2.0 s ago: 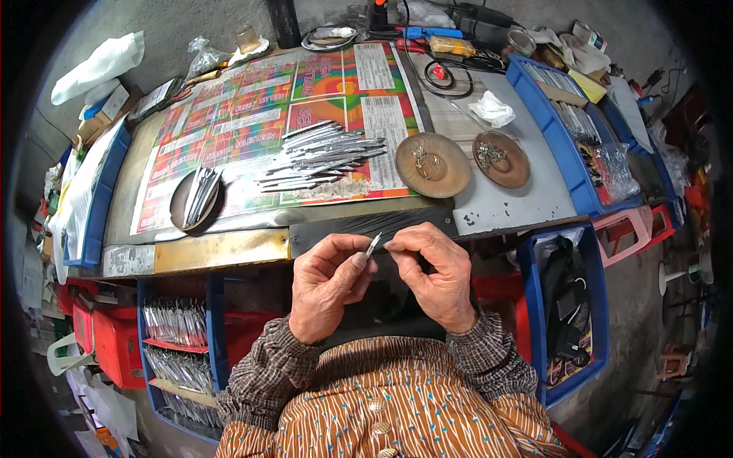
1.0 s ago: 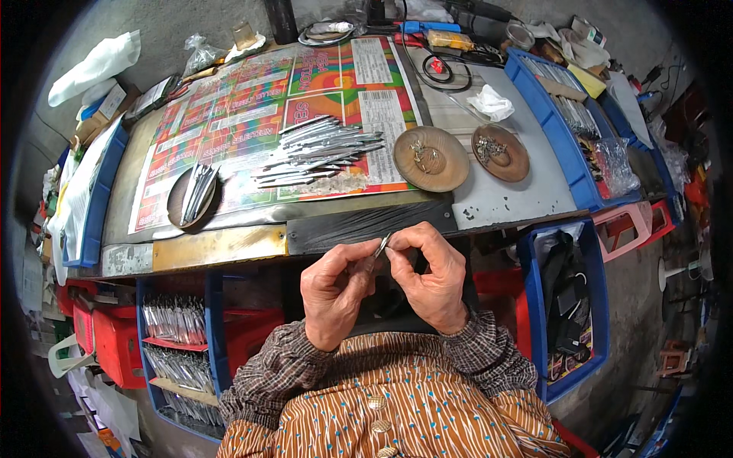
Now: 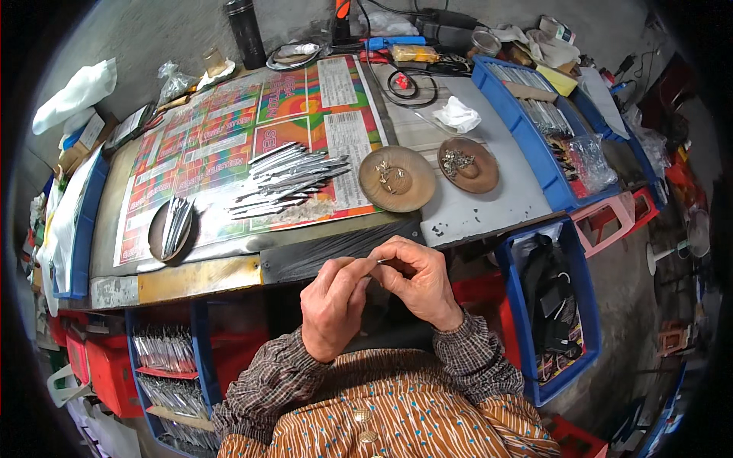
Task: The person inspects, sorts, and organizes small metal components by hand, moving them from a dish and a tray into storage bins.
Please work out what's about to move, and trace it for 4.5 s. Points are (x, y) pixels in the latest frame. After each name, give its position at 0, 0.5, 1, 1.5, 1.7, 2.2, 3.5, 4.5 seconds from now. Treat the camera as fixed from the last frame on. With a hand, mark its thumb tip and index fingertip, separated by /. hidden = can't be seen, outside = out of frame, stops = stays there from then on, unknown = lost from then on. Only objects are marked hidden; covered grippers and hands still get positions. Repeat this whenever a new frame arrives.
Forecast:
slim silver metal rod: (377, 262) (352, 245) (353, 245) (359, 259) (362, 263) stops
left hand: (360, 279)/(368, 257) (336, 260)/(347, 245) (339, 257)/(344, 249) (346, 275)/(352, 263) (350, 277)/(357, 264) stops
right hand: (375, 269)/(372, 258) (456, 194)/(459, 181) (452, 190)/(456, 178) (436, 216)/(440, 210) (393, 256)/(395, 249) (367, 279)/(371, 270) (371, 273)/(378, 257) (364, 277)/(375, 242)

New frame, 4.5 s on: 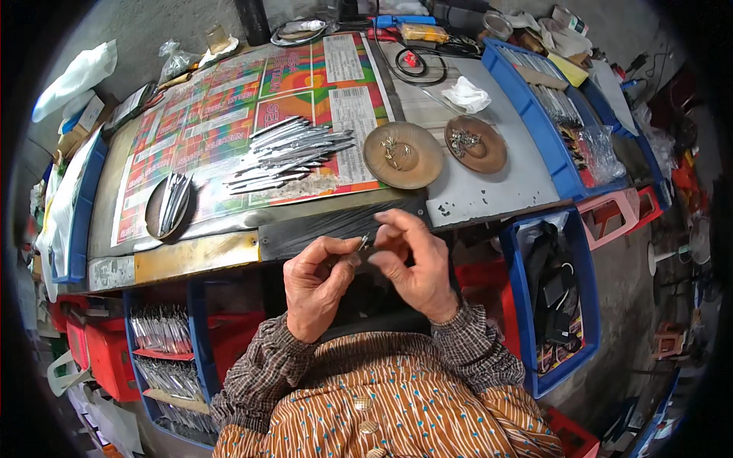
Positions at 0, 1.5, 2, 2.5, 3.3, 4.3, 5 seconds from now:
slim silver metal rod: (362, 244) (312, 240) (336, 241) (361, 242) (317, 240) (172, 181) hidden
left hand: (352, 260)/(358, 246) (297, 257)/(307, 243) (357, 234)/(365, 222) (346, 253)/(352, 243) (302, 257)/(306, 245) (178, 195)/(179, 189) (244, 210)/(246, 202)
right hand: (365, 256)/(378, 219) (384, 227)/(398, 229) (380, 227)/(394, 226) (362, 251)/(374, 241) (356, 248)/(370, 248) (403, 200)/(412, 196) (396, 194)/(405, 166)

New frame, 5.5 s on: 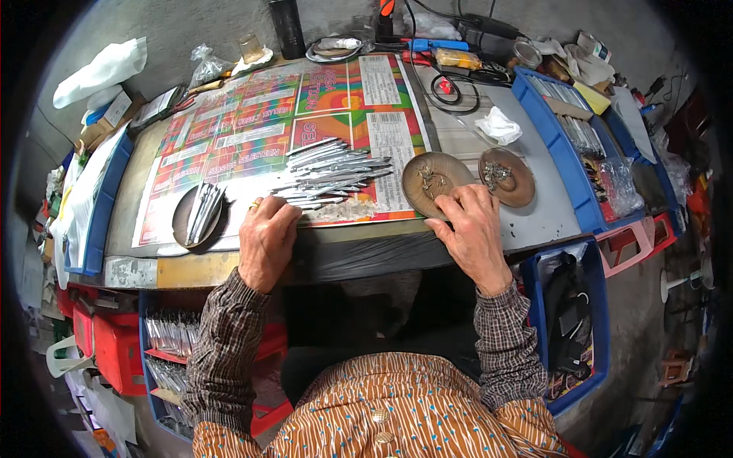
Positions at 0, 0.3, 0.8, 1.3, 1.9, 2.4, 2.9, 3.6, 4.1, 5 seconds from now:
slim silver metal rod: hidden (309, 212) (312, 208) (358, 244) (399, 275) (400, 273) (397, 271) (405, 268) (423, 268) (406, 260)
left hand: (293, 218)/(295, 213) (297, 215)/(299, 211) (300, 216)/(303, 211) (347, 252)/(350, 241) (389, 283)/(397, 272) (390, 281)/(398, 271) (389, 284)/(395, 271) (391, 287)/(398, 271) (404, 279)/(416, 262) (383, 276)/(401, 259)
right hand: (431, 222)/(439, 201) (433, 223)/(440, 205) (437, 224)/(441, 214) (435, 240)/(443, 236) (408, 277)/(411, 268) (408, 277)/(414, 270) (402, 278)/(407, 270) (401, 273)/(402, 254) (423, 269)/(420, 261) (488, 201)/(491, 186)

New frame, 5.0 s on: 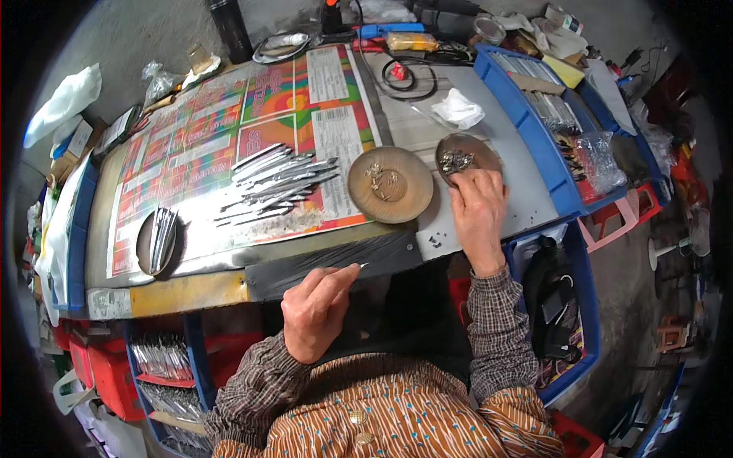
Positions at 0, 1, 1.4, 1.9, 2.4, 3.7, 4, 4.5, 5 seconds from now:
slim silver metal rod: (361, 267) (361, 284) (360, 288) (359, 289) (365, 284) (356, 287) stops
left hand: (339, 285)/(354, 268) (347, 298)/(352, 284) (351, 303)/(356, 287) (353, 304)/(357, 290) (345, 300)/(350, 293) (345, 296)/(349, 289) (352, 296)/(354, 292) (346, 295)/(348, 286) (346, 295)/(349, 285)
right hand: (452, 191)/(454, 175) (379, 283)/(381, 275) (364, 297)/(368, 289) (363, 295)/(374, 280) (372, 292)/(382, 276) (360, 291)/(365, 281) stops

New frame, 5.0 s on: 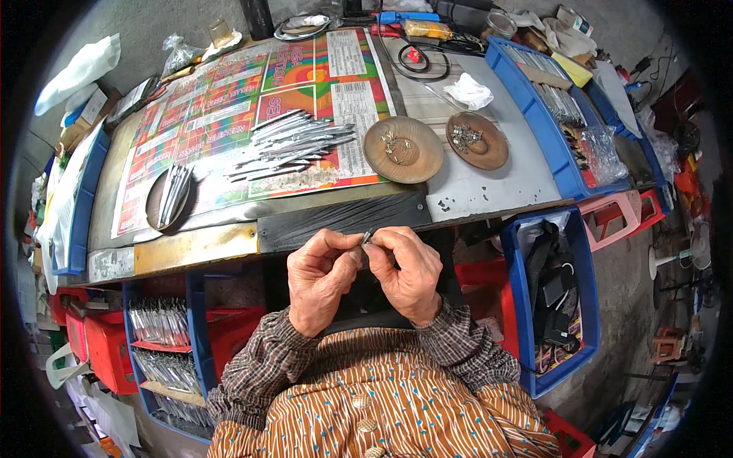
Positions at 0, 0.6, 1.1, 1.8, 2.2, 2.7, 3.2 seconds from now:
slim silver metal rod: (365, 239) (365, 239) (370, 243) (358, 240) (338, 234) (313, 227) (336, 217)
left hand: (356, 252)/(359, 243) (357, 251)/(361, 240) (356, 259)/(360, 250) (349, 256)/(353, 245) (344, 248)/(346, 242) (300, 239)/(305, 232) (317, 235)/(331, 221)
right hand: (367, 245)/(378, 237) (367, 246)/(378, 230) (357, 249)/(374, 205) (357, 244)/(371, 242) (353, 234)/(361, 236) (395, 217)/(407, 225) (390, 220)/(404, 225)

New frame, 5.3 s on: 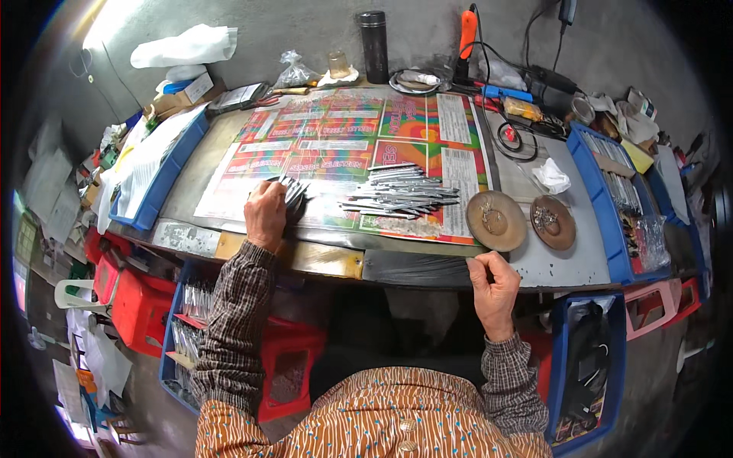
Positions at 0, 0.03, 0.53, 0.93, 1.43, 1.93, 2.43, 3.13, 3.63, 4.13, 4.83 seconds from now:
bundle of silver metal rods: (292, 194) (292, 194) (283, 196) (285, 193) (284, 189) (281, 185) (259, 180) (263, 179) (229, 283) (182, 289) (197, 310)
left hand: (282, 191)/(283, 189) (282, 191)/(283, 189) (283, 211)/(275, 187) (284, 206)/(278, 183) (285, 203)/(282, 181) (286, 190)/(282, 178) (283, 171)/(280, 166) (293, 167)/(286, 170) (268, 267)/(258, 266) (198, 278)/(194, 284) (206, 325)/(203, 311)

